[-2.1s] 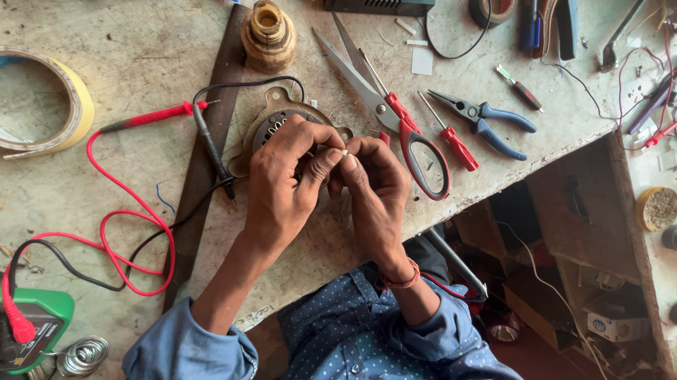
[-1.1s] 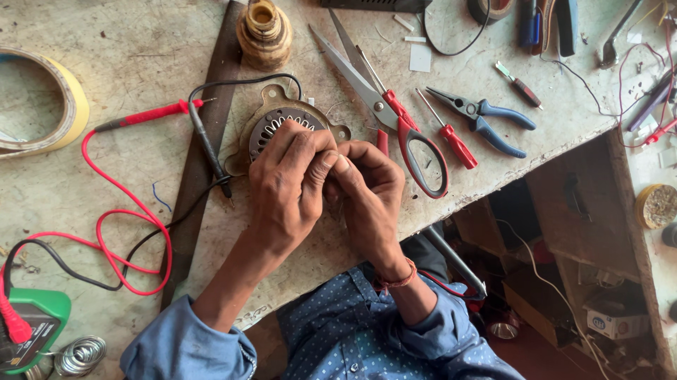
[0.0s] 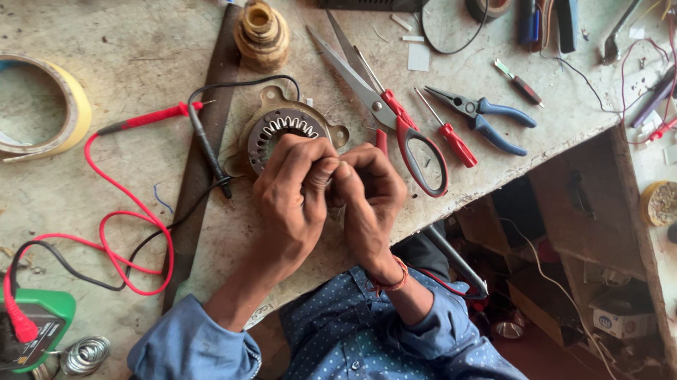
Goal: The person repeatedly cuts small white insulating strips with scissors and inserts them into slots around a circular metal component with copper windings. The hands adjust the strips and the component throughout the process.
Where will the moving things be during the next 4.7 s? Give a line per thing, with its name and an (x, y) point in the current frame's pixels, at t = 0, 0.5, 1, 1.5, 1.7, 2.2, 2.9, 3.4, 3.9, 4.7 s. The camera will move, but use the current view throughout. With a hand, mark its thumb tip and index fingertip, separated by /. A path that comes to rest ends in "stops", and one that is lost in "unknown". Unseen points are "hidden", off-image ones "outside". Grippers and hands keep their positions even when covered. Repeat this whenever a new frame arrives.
small white insulating strip: (336, 158) (338, 156) (332, 173) (340, 159) (340, 159) (339, 159) (339, 159) hidden hidden hidden
left hand: (332, 154)/(330, 152) (328, 149)/(324, 142) (337, 161)/(330, 163) (339, 157)/(328, 148) (334, 156)/(330, 150) (327, 172)/(345, 152) (343, 157)/(336, 144) (332, 156)/(332, 147) (344, 162)/(338, 156) (319, 154)/(315, 150)
right hand: (343, 167)/(340, 172) (344, 171)/(345, 155) (338, 171)/(341, 160) (341, 165)/(341, 160) (335, 168)/(338, 167) (357, 159)/(355, 149) (342, 162)/(354, 151) (341, 166)/(351, 159) (344, 166)/(353, 157) (340, 171)/(336, 167)

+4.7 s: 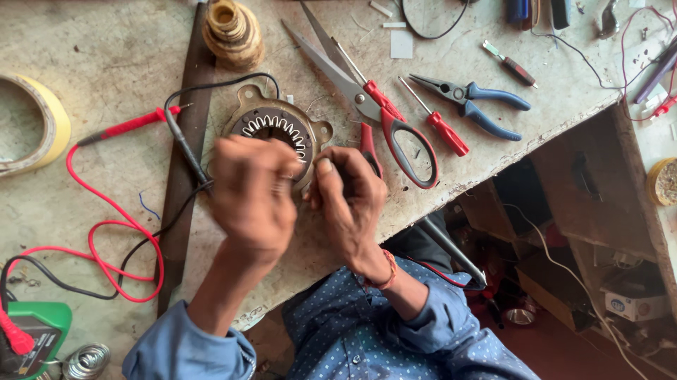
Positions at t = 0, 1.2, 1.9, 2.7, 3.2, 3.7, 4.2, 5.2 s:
small white insulating strip: hidden (317, 158) (324, 166) (306, 148) (315, 165) hidden hidden (313, 154)
left hand: (300, 151)/(294, 148) (311, 152)/(307, 152) (322, 160)/(314, 155) (308, 151)/(301, 146) (315, 170)/(311, 158) (319, 160)/(309, 157) (299, 156)/(289, 157) (313, 163)/(293, 149)
right hand: (326, 166)/(321, 163) (329, 165)/(318, 158) (327, 170)/(326, 173) (328, 166)/(318, 150) (321, 166)/(322, 158) (315, 176)/(323, 177) (322, 172)/(320, 166) (324, 168)/(320, 155)

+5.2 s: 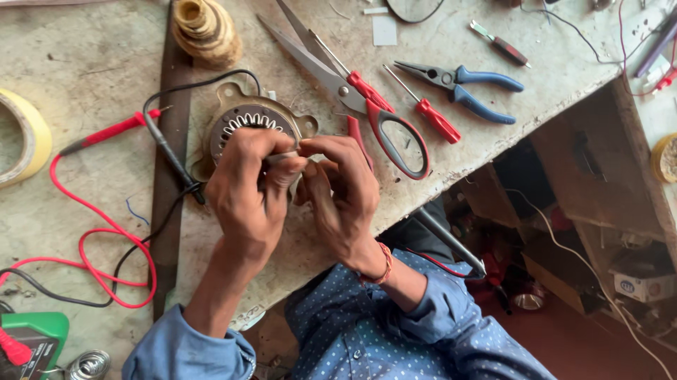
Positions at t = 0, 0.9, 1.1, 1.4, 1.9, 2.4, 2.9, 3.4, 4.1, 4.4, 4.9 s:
small white insulating strip: (297, 149) (294, 155) (280, 164) (297, 153) (287, 161) (278, 169) (290, 167) (299, 151) (300, 152) stops
left hand: (297, 158)/(277, 145) (287, 156)/(293, 144) (309, 163)/(297, 143) (303, 153)/(287, 145) (290, 151)/(281, 154) (270, 139)/(266, 141) (288, 144)/(280, 149) (293, 141)/(285, 133) (290, 152)/(291, 152) (303, 159)/(300, 149) (295, 153)/(283, 151)
right hand: (311, 163)/(305, 150) (288, 170)/(295, 158) (298, 162)/(302, 154) (301, 161)/(299, 155) (295, 169)/(296, 170) (298, 167)/(300, 149) (292, 169)/(298, 147) (304, 158)/(308, 141) (314, 160)/(312, 154) (315, 161)/(313, 154) (297, 167)/(300, 145)

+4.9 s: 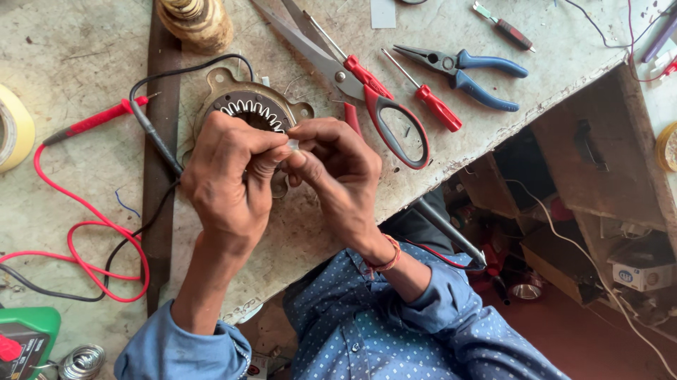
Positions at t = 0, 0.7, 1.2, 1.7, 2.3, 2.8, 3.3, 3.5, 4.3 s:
small white insulating strip: (293, 145) (291, 143) (294, 149) (293, 144) (285, 140) (291, 140) (291, 155) (293, 156) (301, 160)
round metal motor stator: (250, 123) (250, 123) (250, 123) (250, 123) (250, 123) (250, 133) (251, 133) (256, 133) (261, 132)
left hand: (289, 140)/(277, 138) (294, 133)/(275, 142) (293, 144)/(275, 144) (290, 131)/(280, 130) (240, 107)/(221, 88) (240, 118)/(201, 78) (248, 124)/(207, 96) (261, 127)/(220, 98) (266, 135)/(226, 105)
right hand: (293, 155)/(296, 132) (294, 150)/(293, 142) (296, 152)/(291, 143) (296, 150)/(301, 140) (296, 149)/(298, 136) (292, 150)/(297, 137) (294, 161)/(298, 150) (298, 165)/(305, 158) (305, 168)/(308, 155)

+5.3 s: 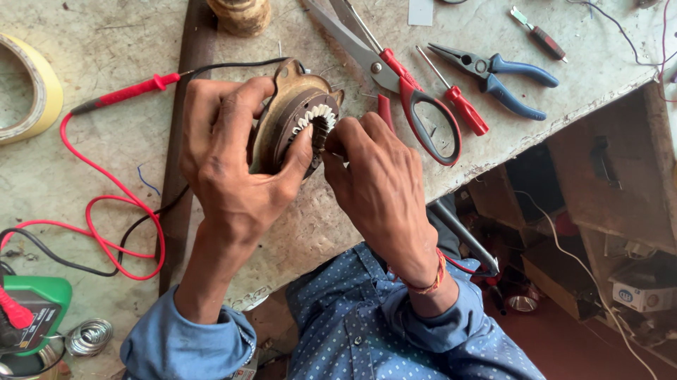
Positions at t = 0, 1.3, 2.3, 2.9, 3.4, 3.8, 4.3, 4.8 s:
round metal motor stator: (298, 123) (284, 111) (261, 109) stops
red-handled scissors: (383, 74) (383, 74) (369, 86) (379, 177) (337, 175) stops
left hand: (305, 131)/(268, 94) (289, 103)/(277, 76) (308, 106)/(306, 94) (307, 105)/(299, 95) (312, 115)/(301, 99) (310, 120)/(303, 105) (305, 117)/(300, 104) (306, 113)/(300, 101)
right hand: (329, 153)/(343, 145) (313, 140)/(322, 100) (389, 155)/(411, 96) (363, 255)/(351, 178) (327, 267)/(330, 207) (321, 259)/(332, 207) (314, 258)/(331, 204) (322, 234)/(338, 215)

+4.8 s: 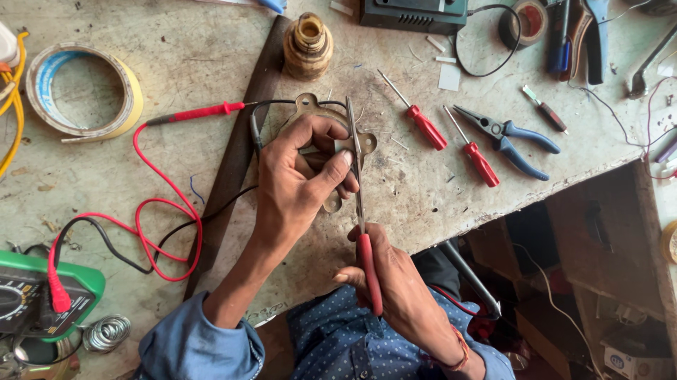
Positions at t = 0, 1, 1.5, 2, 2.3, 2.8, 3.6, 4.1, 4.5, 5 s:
small white insulating strip: (344, 147) (357, 149) (360, 142) (370, 165) (357, 150) (359, 158) (347, 173) (354, 179) (359, 184) (361, 189)
round metal motor stator: (318, 148) (318, 148) (318, 148) (318, 148) (318, 148) (318, 148) (320, 152) (334, 160) (338, 160) (341, 161)
red-handled scissors: (360, 206) (411, 198) (416, 130) stops
left hand: (347, 153)/(343, 142) (351, 153)/(361, 132) (345, 157)/(361, 124) (370, 167)/(368, 143) (358, 161)/(354, 139) (355, 155)/(351, 148) (336, 139)/(304, 103) (343, 150)/(327, 106) (346, 147)/(338, 119) (339, 146)/(333, 122)
right hand: (342, 263)/(355, 246) (367, 265)/(391, 202) (410, 197)/(446, 142) (382, 180)/(379, 150) (369, 162)/(375, 142) (365, 164)/(368, 151) (353, 178)/(358, 167) (360, 188)/(363, 178) (360, 200)/(369, 179) (358, 200)/(367, 185)

